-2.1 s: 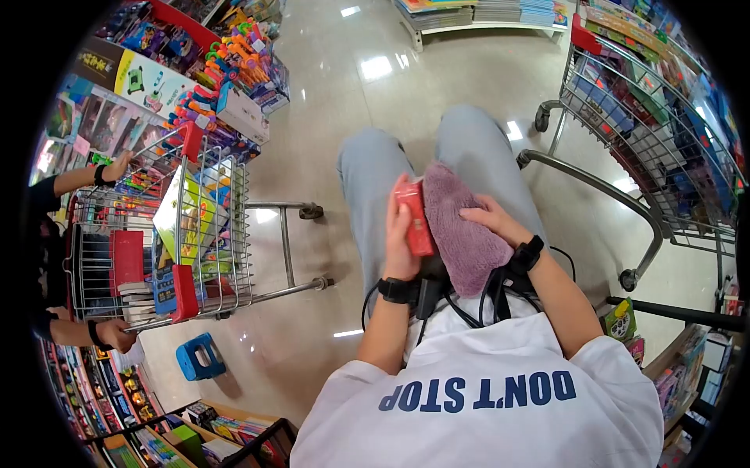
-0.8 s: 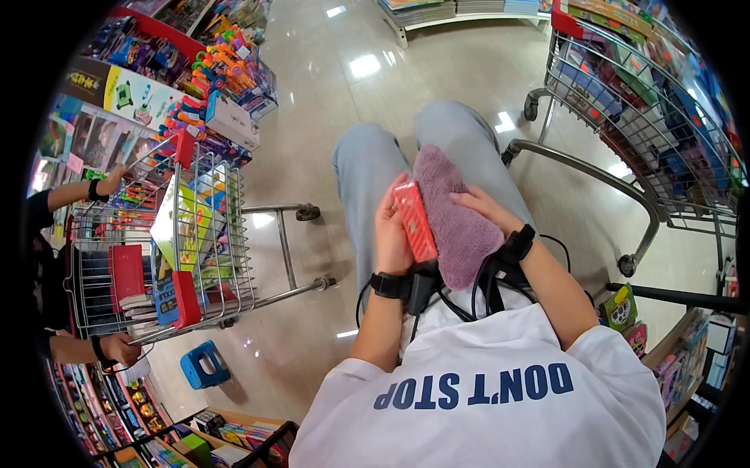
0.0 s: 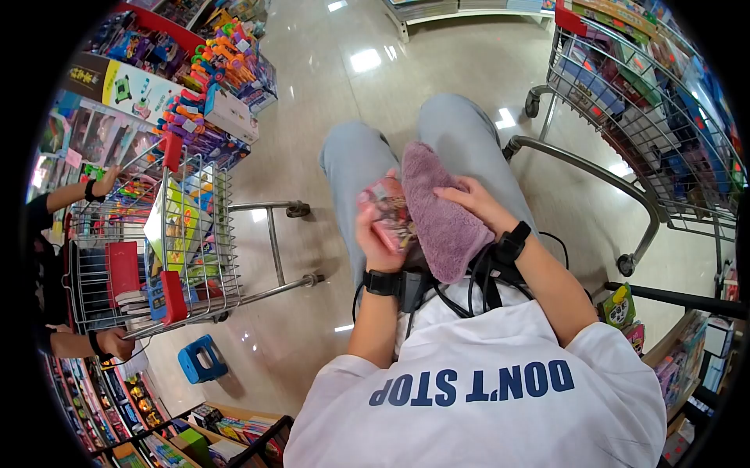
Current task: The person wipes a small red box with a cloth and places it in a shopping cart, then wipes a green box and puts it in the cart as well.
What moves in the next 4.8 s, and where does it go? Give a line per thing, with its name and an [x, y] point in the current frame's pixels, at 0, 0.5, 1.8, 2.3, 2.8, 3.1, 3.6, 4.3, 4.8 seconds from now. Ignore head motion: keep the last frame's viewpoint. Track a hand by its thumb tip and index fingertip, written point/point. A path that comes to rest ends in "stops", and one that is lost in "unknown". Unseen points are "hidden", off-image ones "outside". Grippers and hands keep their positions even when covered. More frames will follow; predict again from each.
small red tin box: [388, 214] [384, 209] [385, 218] [365, 226] [334, 253] [326, 262] [331, 249] [361, 223] [352, 242]
purple cloth: [442, 214] [441, 216] [435, 205] [432, 218] [401, 218] [386, 213] [391, 192] [426, 203] [408, 225]
left hand: [370, 205]/[392, 174] [358, 200]/[387, 171] [363, 210]/[389, 193] [344, 224]/[364, 207] [307, 260]/[323, 228] [312, 268]/[319, 242] [321, 255]/[329, 236] [351, 229]/[357, 200] [339, 246]/[351, 215]
right hand: [437, 190]/[428, 186] [435, 192]/[422, 190] [432, 187]/[424, 187] [409, 228]/[406, 199] [366, 215]/[364, 198] [353, 216]/[352, 206] [374, 173]/[372, 178] [420, 187]/[411, 183] [397, 199]/[386, 206]

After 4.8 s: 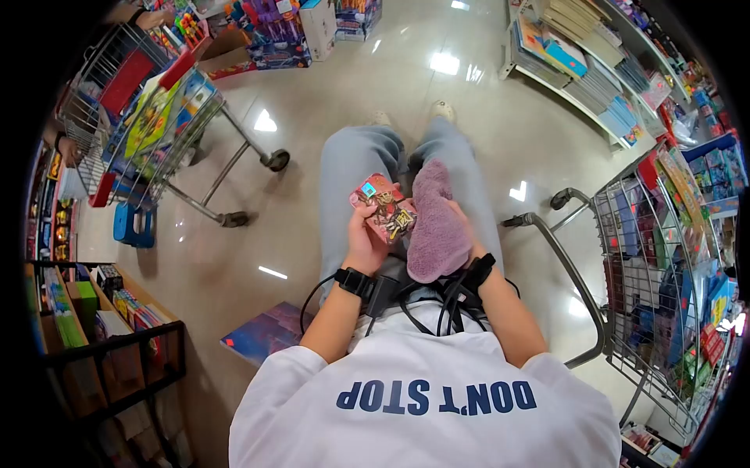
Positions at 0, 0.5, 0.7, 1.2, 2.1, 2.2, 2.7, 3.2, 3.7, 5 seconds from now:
purple cloth: [437, 226] [446, 227] [439, 232] [415, 240] [422, 242] [422, 241] [425, 242] [419, 243] stops
left hand: [374, 204]/[396, 185] [381, 195]/[407, 185] [376, 193]/[408, 186] [362, 186]/[393, 179] [361, 197]/[385, 180] [360, 195]/[381, 181] [376, 188]/[396, 182] [387, 191]/[397, 185] [366, 184]/[395, 185] [361, 187]/[386, 180]
right hand: [445, 201]/[428, 199] [450, 201]/[434, 201] [451, 203]/[428, 207] [426, 213]/[416, 218] [432, 213]/[421, 220] [432, 211]/[422, 218] [433, 211]/[421, 219] [428, 213]/[419, 220] [422, 217]/[413, 223] [421, 219]/[413, 223]

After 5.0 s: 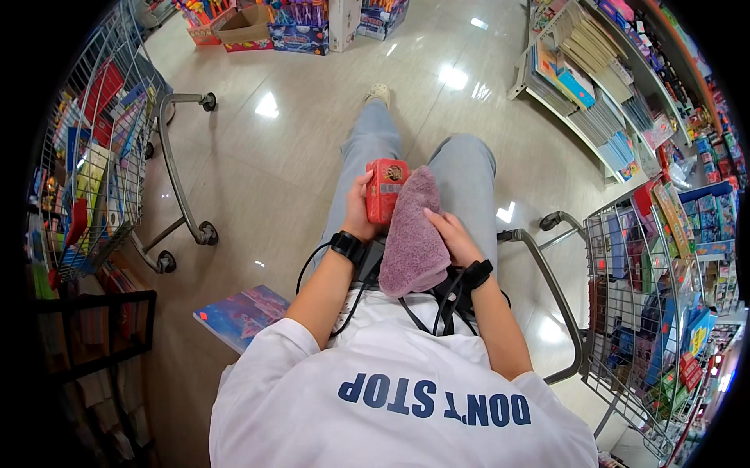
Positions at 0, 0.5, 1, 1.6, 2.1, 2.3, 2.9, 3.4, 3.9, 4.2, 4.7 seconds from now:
left hand: [369, 170]/[395, 168] [384, 177]/[403, 173] [367, 169]/[395, 164] [377, 172]/[402, 170] [378, 171]/[403, 171] [380, 171]/[399, 172] [389, 176]/[404, 177] [388, 174]/[403, 176] [385, 175]/[401, 175] stops

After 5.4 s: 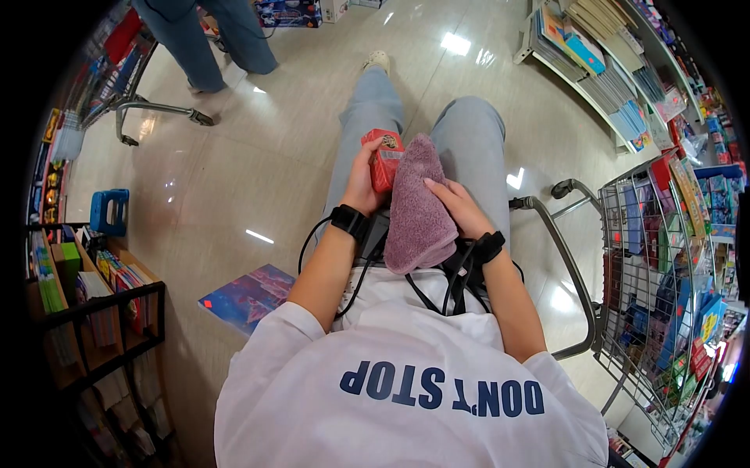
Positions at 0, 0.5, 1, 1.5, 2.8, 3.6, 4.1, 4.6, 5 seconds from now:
small red tin box: [383, 160] [382, 160] [382, 160] [382, 160] [387, 173] [410, 185] [495, 177] [637, 324] hidden
purple cloth: [420, 209] [419, 209] [419, 209] [419, 208] [437, 210] [481, 182] [555, 198] [628, 367] [656, 459]
left hand: [378, 137]/[393, 140] [377, 137]/[393, 139] [376, 136]/[395, 139] [376, 137]/[394, 140] [391, 153]/[407, 151] [420, 143]/[441, 156] [543, 162]/[545, 190] [662, 323]/[635, 356] unknown
right hand: [428, 180]/[415, 182] [428, 180]/[415, 183] [427, 180]/[416, 184] [428, 180]/[415, 183] [449, 178]/[436, 175] [491, 156]/[490, 148] [563, 190]/[591, 179] [654, 362]/[686, 352] unknown

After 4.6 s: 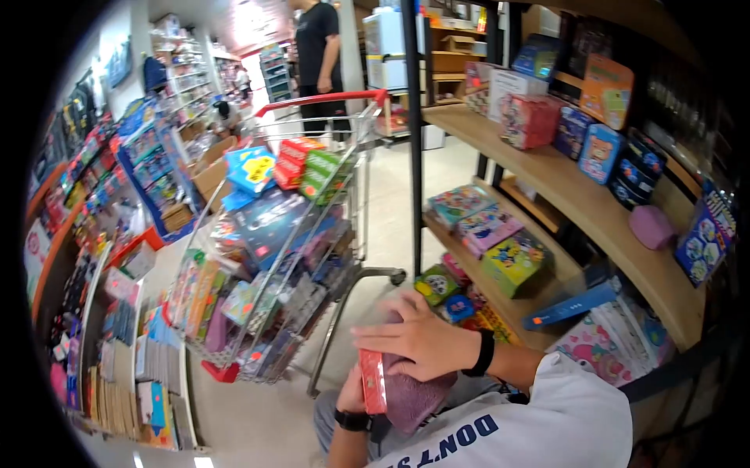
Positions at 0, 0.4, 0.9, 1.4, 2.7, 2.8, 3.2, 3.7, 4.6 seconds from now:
small red tin box: [373, 380] [413, 253] [466, 104] [506, 117] [512, 129] stops
purple cloth: [414, 388] [452, 294] [456, 219] [497, 208] [402, 335] [368, 358] [272, 383] [313, 440] [202, 379]
green board game box: [240, 302] [240, 302] [240, 302] [240, 302] [240, 302] [240, 302] [240, 302] [240, 302] [220, 308]
left hand: [351, 360]/[381, 341] [379, 220]/[418, 210] [467, 171]/[441, 147] [513, 167]/[488, 143] [399, 293]/[397, 274] [357, 322]/[351, 301] [250, 357]/[218, 351] [274, 435]/[277, 421] [204, 338]/[177, 329]
right hand: [392, 370]/[359, 345] [453, 241]/[428, 216] [437, 78]/[448, 64] [488, 96]/[503, 88] [344, 85]/[356, 72] [278, 166]/[285, 139] [253, 321]/[241, 302] [217, 317]/[226, 294] [222, 322]/[203, 287]

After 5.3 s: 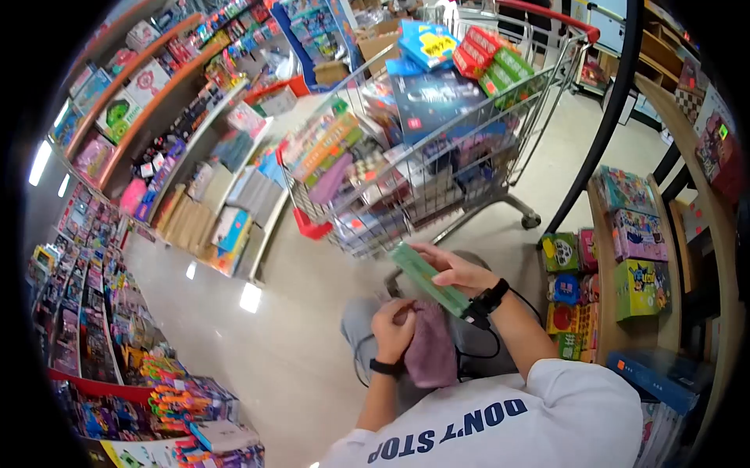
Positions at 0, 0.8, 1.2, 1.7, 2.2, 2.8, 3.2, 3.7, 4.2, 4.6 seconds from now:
purple cloth: [429, 345] [457, 362] [456, 374] [434, 319] [397, 379] [413, 369] [423, 363] [420, 354] stops
green board game box: [430, 280] [415, 327] [415, 349] [383, 374] [356, 372] [396, 377] stops
left hand: [412, 311]/[411, 302] [410, 334]/[412, 320] [403, 352]/[410, 340] [372, 386]/[373, 365] [349, 389]/[370, 367] [359, 377]/[381, 359] stops
right hand: [436, 280]/[409, 247] [433, 306]/[426, 294] [436, 354]/[425, 343] [437, 298]/[440, 283] [397, 417]/[387, 418] [408, 358]/[394, 348] [495, 323]/[494, 321] [653, 408]/[683, 391] [673, 413]/[695, 411] [667, 445]/[682, 436]

